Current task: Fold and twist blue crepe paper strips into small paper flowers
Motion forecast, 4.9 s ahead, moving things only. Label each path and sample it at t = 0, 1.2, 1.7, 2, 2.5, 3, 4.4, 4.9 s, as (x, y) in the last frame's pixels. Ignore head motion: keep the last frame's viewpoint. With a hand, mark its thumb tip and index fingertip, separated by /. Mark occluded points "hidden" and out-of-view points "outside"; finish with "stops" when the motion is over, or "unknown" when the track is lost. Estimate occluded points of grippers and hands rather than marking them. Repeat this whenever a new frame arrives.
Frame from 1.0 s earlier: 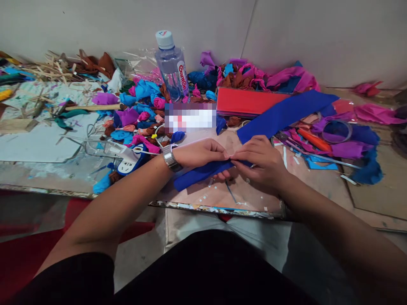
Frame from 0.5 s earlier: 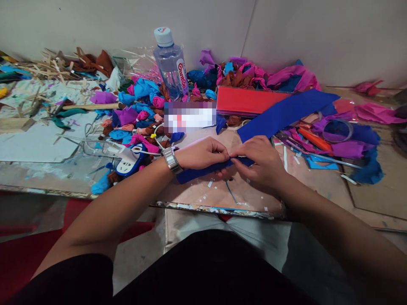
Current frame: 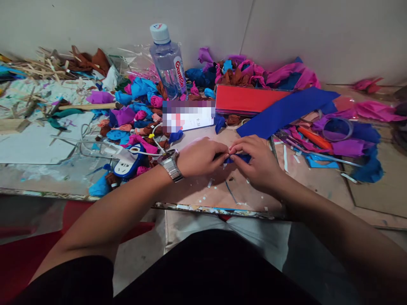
blue crepe paper strip: (229, 159) (234, 159) (234, 159) (231, 160) (226, 165) (233, 161) (243, 157) (241, 157)
left hand: (228, 155)/(223, 162) (233, 159)/(229, 163) (230, 161)/(227, 167) (233, 163)/(226, 170) (234, 167)/(230, 170) (237, 162)/(229, 166) (233, 160)/(229, 162) (234, 159)/(229, 163)
right hand: (231, 156)/(231, 156) (239, 157)/(238, 157) (240, 159)/(238, 158) (234, 159)/(232, 157) (234, 161)/(231, 161) (235, 161)/(232, 161) (236, 158)/(233, 160) (238, 156)/(237, 157)

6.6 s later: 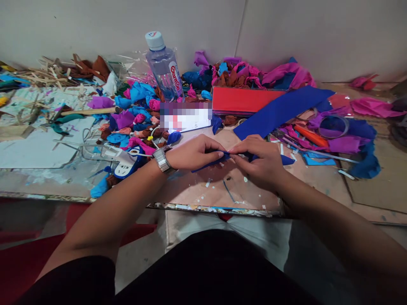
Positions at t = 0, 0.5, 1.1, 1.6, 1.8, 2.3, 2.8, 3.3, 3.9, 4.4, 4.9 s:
blue crepe paper strip: (238, 156) (233, 146) (240, 154) (240, 156) (240, 157) (243, 154) (243, 154) (243, 154) (245, 154) stops
left hand: (224, 158)/(228, 164) (212, 144)/(218, 149) (226, 160)/(224, 164) (230, 156)/(224, 165) (229, 154)/(225, 164) (229, 153)/(223, 161) (228, 154)/(227, 156) (230, 154)/(226, 157) (226, 158)/(225, 158) (229, 155)/(226, 159) (227, 153)/(225, 154)
right hand: (232, 156)/(230, 156) (239, 146)/(237, 145) (231, 154)/(229, 152) (229, 157)/(228, 155) (231, 156)/(227, 156) (230, 154)/(229, 153) (232, 152)/(231, 153) stops

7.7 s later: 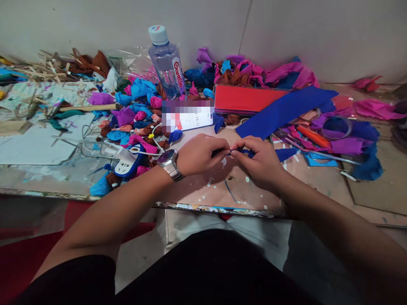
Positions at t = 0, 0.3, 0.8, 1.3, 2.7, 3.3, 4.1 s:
left hand: (229, 153)/(225, 155) (230, 153)/(229, 155) (229, 155)/(229, 156) (229, 154)/(228, 159) (233, 157)/(230, 163) (235, 154)/(229, 163) (231, 152)/(229, 154)

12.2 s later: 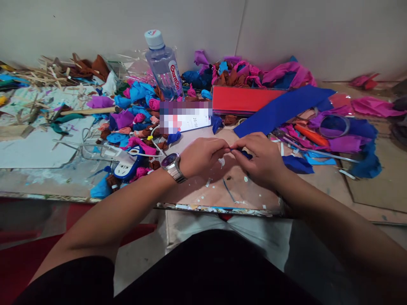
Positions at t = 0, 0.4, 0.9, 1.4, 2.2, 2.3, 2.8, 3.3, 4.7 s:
left hand: (229, 150)/(226, 154) (228, 153)/(229, 154) (237, 153)/(229, 163) (234, 149)/(228, 163) (236, 146)/(231, 157) (238, 147)/(230, 157) (228, 151)/(228, 151) (230, 144)/(225, 148) (231, 147)/(230, 147)

